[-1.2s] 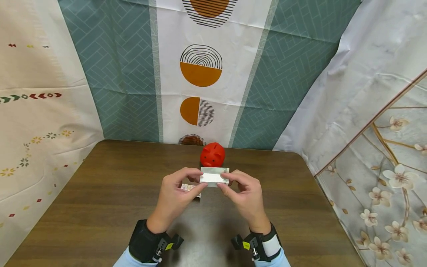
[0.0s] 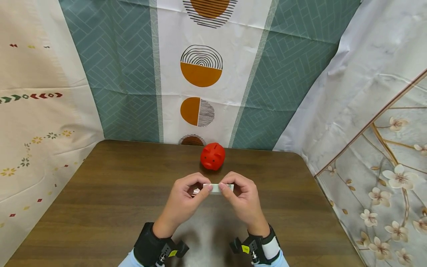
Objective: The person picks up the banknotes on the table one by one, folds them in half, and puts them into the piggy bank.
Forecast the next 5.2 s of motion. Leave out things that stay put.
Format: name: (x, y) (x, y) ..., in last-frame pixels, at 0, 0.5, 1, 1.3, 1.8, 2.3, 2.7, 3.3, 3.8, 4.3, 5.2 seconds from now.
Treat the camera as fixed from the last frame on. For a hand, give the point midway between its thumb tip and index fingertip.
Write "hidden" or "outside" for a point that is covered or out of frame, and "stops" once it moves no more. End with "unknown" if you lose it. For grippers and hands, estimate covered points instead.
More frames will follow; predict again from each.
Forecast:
pale green banknote: (217, 188) (215, 191) (214, 190) (215, 188) (214, 187) (214, 185) (213, 187) (214, 190) (214, 192) (212, 184) (211, 176)
left hand: (209, 188) (211, 190) (210, 187) (207, 184) (204, 182) (203, 181) (206, 184) (208, 187) (209, 189) (208, 185) (211, 182)

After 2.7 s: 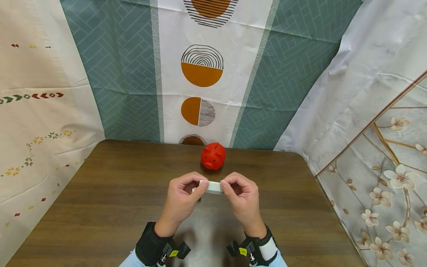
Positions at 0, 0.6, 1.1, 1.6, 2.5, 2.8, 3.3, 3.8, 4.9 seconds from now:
pale green banknote: (214, 187) (215, 190) (215, 192) (213, 184) (212, 176) (212, 185) (214, 191) (213, 190) (214, 185)

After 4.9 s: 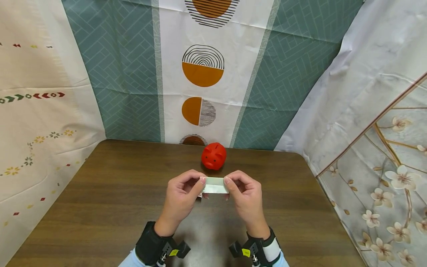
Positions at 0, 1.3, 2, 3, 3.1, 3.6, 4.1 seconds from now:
left hand: (204, 181) (209, 186) (210, 186) (201, 181) (200, 183) (203, 181) (209, 188)
right hand: (223, 181) (215, 185) (213, 186) (226, 182) (226, 183) (218, 182) (214, 188)

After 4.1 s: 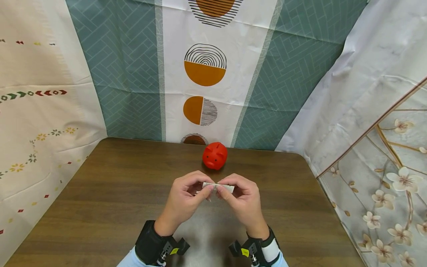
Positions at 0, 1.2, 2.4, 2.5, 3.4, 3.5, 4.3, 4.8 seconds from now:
left hand: (211, 187) (207, 185) (212, 186) (212, 186) (207, 182) (207, 181) (206, 180) (211, 187)

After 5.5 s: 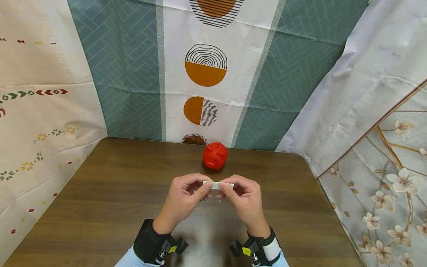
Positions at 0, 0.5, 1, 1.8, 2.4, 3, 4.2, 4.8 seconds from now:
pale green banknote: (217, 185) (215, 184) (213, 182) (216, 183) (214, 181) (219, 143) (217, 144) hidden
left hand: (210, 187) (207, 185) (206, 182) (208, 183) (204, 181) (204, 155) (213, 153) (213, 154)
right hand: (219, 187) (220, 185) (219, 185) (219, 184) (222, 183) (223, 143) (216, 142) (213, 146)

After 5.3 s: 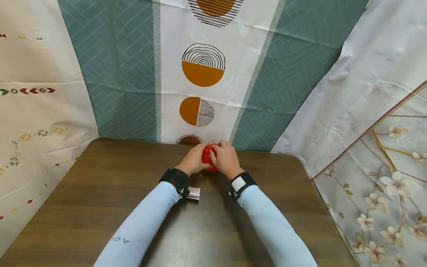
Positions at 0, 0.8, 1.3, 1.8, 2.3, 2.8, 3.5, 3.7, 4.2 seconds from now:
pink 100-yuan banknote: (193, 193) (183, 192) (183, 189) (193, 181) (201, 185) (212, 174) (212, 174) (212, 174) (213, 171)
left hand: (208, 154) (184, 191) (189, 192) (191, 175) (197, 181) (190, 174) stops
right hand: (210, 150) (187, 192) (186, 193) (202, 175) (207, 182) (227, 174) (231, 173) stops

